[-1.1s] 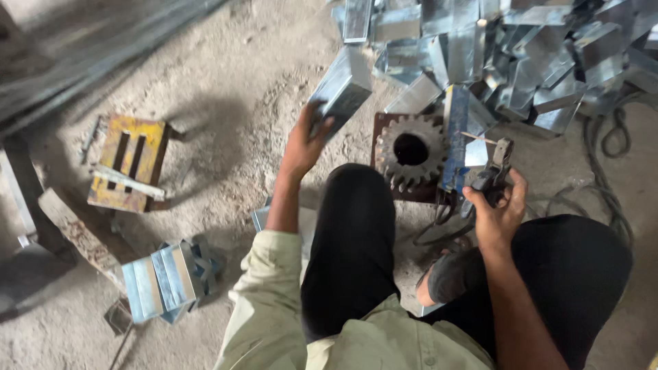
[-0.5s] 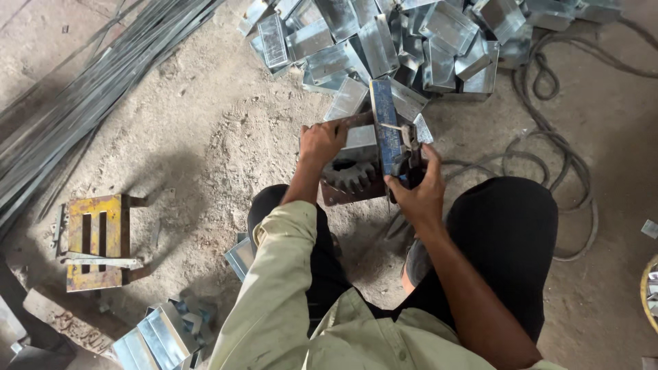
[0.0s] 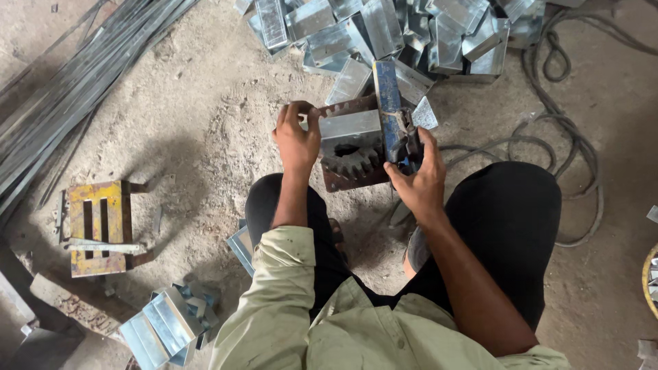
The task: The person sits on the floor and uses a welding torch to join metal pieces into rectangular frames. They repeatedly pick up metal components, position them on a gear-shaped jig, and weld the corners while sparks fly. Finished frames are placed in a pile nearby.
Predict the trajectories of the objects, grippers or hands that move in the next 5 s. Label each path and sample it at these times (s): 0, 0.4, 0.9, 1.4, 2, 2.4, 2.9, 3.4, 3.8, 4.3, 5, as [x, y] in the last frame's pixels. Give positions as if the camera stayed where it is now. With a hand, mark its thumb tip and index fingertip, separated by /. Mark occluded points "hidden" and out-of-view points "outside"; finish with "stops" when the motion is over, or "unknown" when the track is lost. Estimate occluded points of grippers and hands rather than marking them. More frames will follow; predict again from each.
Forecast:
rectangular galvanized metal frame: [351, 132] [343, 129] [343, 129] [343, 129] [325, 99] [339, 112] [344, 114] [344, 114] [341, 116] [344, 127] [340, 131]
left hand: [311, 111]/[310, 110] [303, 107]/[303, 106] [304, 108]/[302, 102] [280, 102]/[267, 93] [332, 111]/[316, 102] [340, 111]/[334, 110] [343, 118]/[341, 121] [320, 129]/[329, 130] [320, 127]/[328, 128] [351, 119]/[351, 120] [350, 119]/[351, 105]
right hand: [387, 164]/[420, 128] [388, 162]/[422, 127] [390, 166]/[421, 128] [395, 158]/[433, 125] [393, 159]/[432, 125] [389, 166]/[420, 125] [391, 165]/[420, 124] [392, 165]/[419, 125] [395, 155]/[432, 121] [395, 159]/[430, 124] [390, 163]/[423, 126]

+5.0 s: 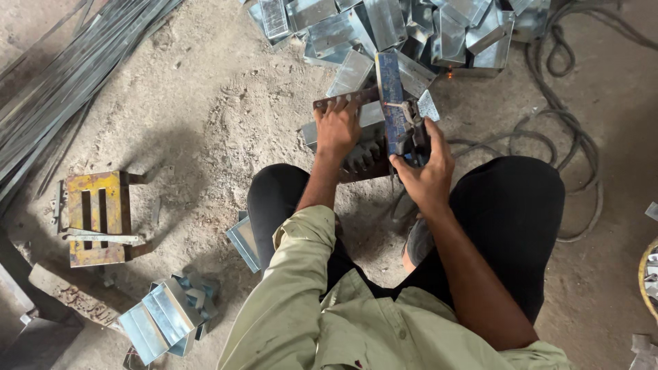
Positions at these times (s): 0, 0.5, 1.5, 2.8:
rectangular galvanized metal frame: [344, 123] [360, 123] [347, 126] [344, 108]
left hand: [354, 111]/[355, 97] [331, 103]/[331, 88] [269, 88]/[262, 66] [342, 109]/[338, 109]
right hand: [394, 157]/[428, 118] [392, 157]/[427, 116] [401, 146]/[441, 112] [392, 159]/[420, 116]

